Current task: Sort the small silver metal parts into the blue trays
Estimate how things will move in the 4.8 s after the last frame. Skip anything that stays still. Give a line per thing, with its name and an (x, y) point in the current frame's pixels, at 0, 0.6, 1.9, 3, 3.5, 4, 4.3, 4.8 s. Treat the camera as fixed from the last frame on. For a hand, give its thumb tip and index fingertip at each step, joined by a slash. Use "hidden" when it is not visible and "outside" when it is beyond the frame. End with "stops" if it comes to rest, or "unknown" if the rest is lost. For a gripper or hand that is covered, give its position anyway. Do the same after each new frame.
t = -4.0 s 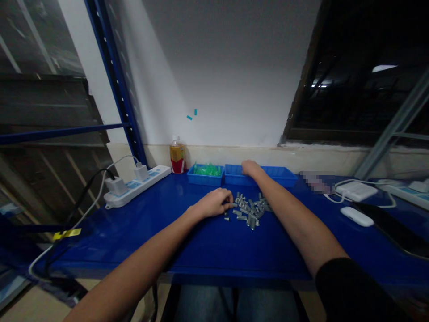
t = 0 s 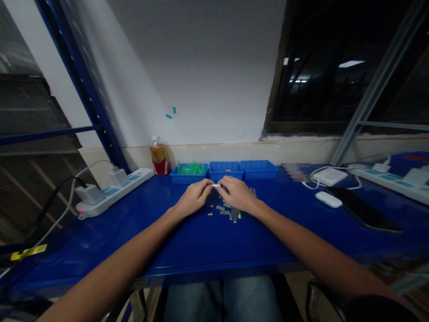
silver metal standoff: (216, 185) (215, 186) (214, 188) (218, 184) (221, 168) (215, 170) stops
small silver screw: hidden hidden hidden hidden (219, 197) (217, 185) (219, 186) (221, 189)
left hand: (213, 187)/(215, 187) (213, 187)/(214, 187) (215, 192)/(219, 185) (217, 185)/(218, 185) (220, 199)/(220, 198) (216, 187)/(219, 187) (222, 189)/(221, 176) (223, 189)/(220, 179)
right hand: (217, 188)/(219, 190) (217, 189)/(216, 187) (218, 188)/(219, 195) (220, 186)/(219, 186) (221, 169)/(223, 169) (217, 175)/(215, 174) (222, 193)/(218, 191) (224, 193)/(220, 192)

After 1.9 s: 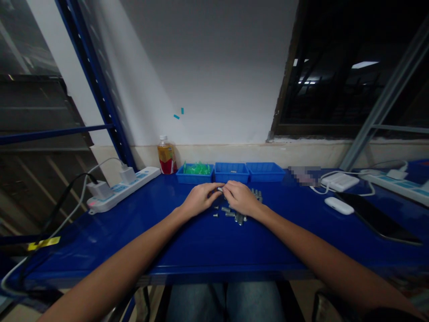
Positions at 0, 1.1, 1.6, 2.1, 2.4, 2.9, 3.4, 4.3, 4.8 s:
silver metal standoff: (220, 189) (224, 185) (226, 168) (220, 171) stops
small silver screw: hidden hidden (225, 198) (223, 186) (225, 187) (227, 190) (264, 170) hidden hidden
small silver screw: (217, 207) (217, 207) (217, 207) (217, 207) (217, 207) (217, 207) (217, 209) (222, 186) (223, 184)
left hand: (221, 193)/(225, 186) (223, 186)/(224, 186) (225, 200)/(225, 199) (221, 188)/(224, 188) (228, 190)/(227, 177) (229, 190)/(225, 180) (217, 213)/(221, 210) (225, 186)/(218, 188) (222, 187)/(223, 187)
right hand: (223, 189)/(225, 196) (226, 187)/(225, 187) (227, 170)/(228, 170) (222, 176)/(220, 174) (228, 194)/(224, 192) (230, 194)/(226, 193) (262, 170)/(262, 172) (223, 191)/(223, 191) (224, 186)/(224, 190)

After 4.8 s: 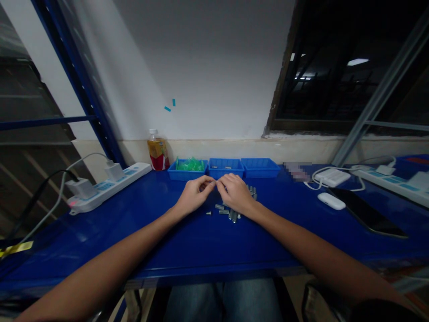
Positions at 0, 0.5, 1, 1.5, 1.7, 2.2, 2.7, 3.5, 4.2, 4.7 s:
small silver screw: (216, 182) (223, 175) (250, 166) hidden hidden hidden hidden hidden hidden hidden
small silver screw: (208, 213) (208, 213) (210, 208) (212, 182) (214, 184) (251, 165) hidden hidden hidden hidden
silver metal standoff: (219, 207) (219, 207) (219, 207) (219, 207) (219, 207) (220, 207) (217, 192) (215, 183) (221, 163) (215, 163)
left hand: (215, 184)/(217, 185) (218, 197)/(214, 202) (210, 209)/(210, 209) (215, 183)/(213, 181) (215, 183)/(212, 184) (219, 210)/(221, 206) (216, 190)/(213, 199) (212, 185)/(214, 184) (225, 196)/(230, 191) (219, 194)/(222, 192)
right hand: (218, 183)/(218, 188) (225, 176)/(226, 176) (251, 166)/(253, 170) (215, 186)/(214, 181) (215, 187)/(214, 184) (251, 165)/(251, 166) (249, 167)/(250, 169) (216, 186)/(217, 187) (222, 165)/(221, 165) (215, 162)/(219, 162)

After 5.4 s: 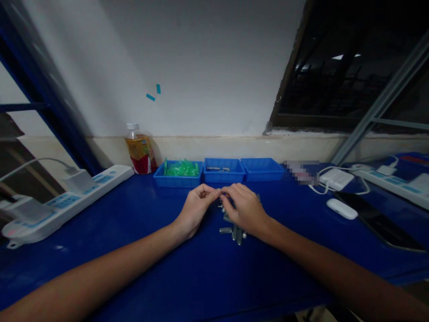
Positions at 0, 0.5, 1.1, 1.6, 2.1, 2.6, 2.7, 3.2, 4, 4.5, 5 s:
small silver screw: (221, 192) (258, 168) hidden hidden hidden hidden hidden hidden hidden hidden hidden
small silver screw: hidden (223, 204) (218, 196) (223, 195) (236, 180) (252, 170) hidden hidden hidden hidden hidden
silver metal standoff: hidden hidden (222, 199) (222, 199) (222, 199) (221, 201) (221, 201) (220, 200) (221, 195) (228, 162) (226, 164)
left hand: (222, 191)/(216, 197) (221, 211)/(226, 205) (217, 197)/(221, 199) (226, 197)/(221, 198) (217, 197)/(225, 188) (216, 203)/(221, 200) (217, 203)/(221, 198) (220, 203)/(223, 195) (216, 195)/(219, 189) (218, 204)/(221, 203) (219, 205)/(219, 206)
right hand: (222, 197)/(220, 196) (259, 168)/(259, 170) (256, 170)/(256, 171) (224, 202)/(220, 197) (237, 181)/(238, 182) (253, 170)/(253, 171) (253, 170)/(253, 171) (249, 174)/(252, 172) (223, 199)/(224, 197) (232, 164)/(232, 162) (226, 166)/(226, 164)

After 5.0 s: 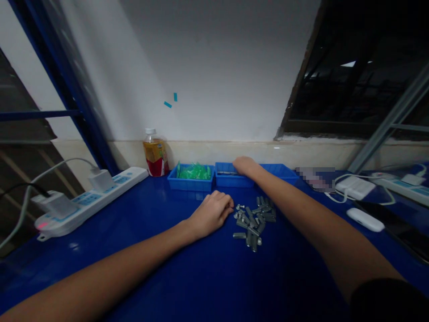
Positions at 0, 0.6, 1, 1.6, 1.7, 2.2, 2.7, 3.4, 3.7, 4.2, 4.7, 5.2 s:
small silver screw: (232, 209) (228, 197) (237, 197) (259, 179) (267, 174) hidden hidden hidden hidden hidden hidden hidden
small silver screw: hidden hidden hidden hidden (238, 215) (231, 193) (231, 200) hidden hidden hidden hidden hidden
small silver screw: hidden hidden hidden hidden hidden hidden hidden (232, 204) (234, 201) (266, 174) hidden hidden
small silver screw: hidden hidden hidden hidden hidden hidden hidden hidden hidden hidden (241, 219) (236, 203)
left hand: (232, 209)/(231, 210) (231, 196)/(229, 197) (240, 201)/(240, 199) (233, 206)/(235, 205) (236, 216)/(239, 212) (231, 198)/(233, 193) (231, 199)/(231, 187) (231, 207)/(233, 204) (237, 204)/(233, 188) (237, 214)/(249, 209) (240, 224)/(243, 218) (238, 204)/(233, 208)
right hand: (236, 171)/(236, 168) (234, 182)/(231, 182) (240, 200)/(232, 196) (260, 178)/(262, 184) (267, 174)/(268, 178) (249, 186)/(247, 184) (234, 203)/(233, 203) (263, 177)/(262, 178) (236, 206)/(231, 204) (265, 174)/(267, 177) (267, 175)/(268, 178) (243, 198)/(241, 195)

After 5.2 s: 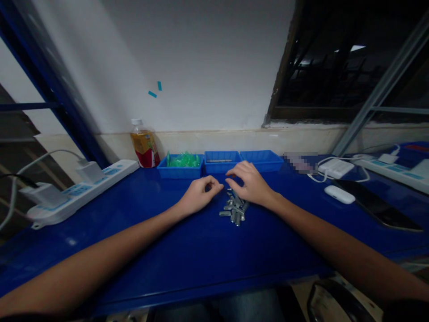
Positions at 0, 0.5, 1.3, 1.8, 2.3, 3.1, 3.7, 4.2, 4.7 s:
small silver screw: (222, 186) (224, 178) (252, 161) hidden hidden hidden hidden hidden hidden
small silver screw: hidden hidden hidden (226, 199) (222, 192) (217, 183) (217, 181) (250, 160) hidden
left hand: (223, 187)/(220, 191) (221, 187)/(222, 190) (223, 203)/(225, 203) (222, 203)/(226, 203) (216, 198)/(224, 194) (218, 183)/(215, 177) (219, 181)/(218, 186) (224, 197)/(233, 192) (226, 201)/(231, 195)
right hand: (228, 180)/(226, 179) (225, 180)/(227, 182) (252, 161)/(254, 164) (252, 161)/(253, 163) (252, 161)/(252, 163) (219, 188)/(218, 187) (218, 187)/(217, 182) (249, 161)/(251, 162) (250, 161)/(252, 164)

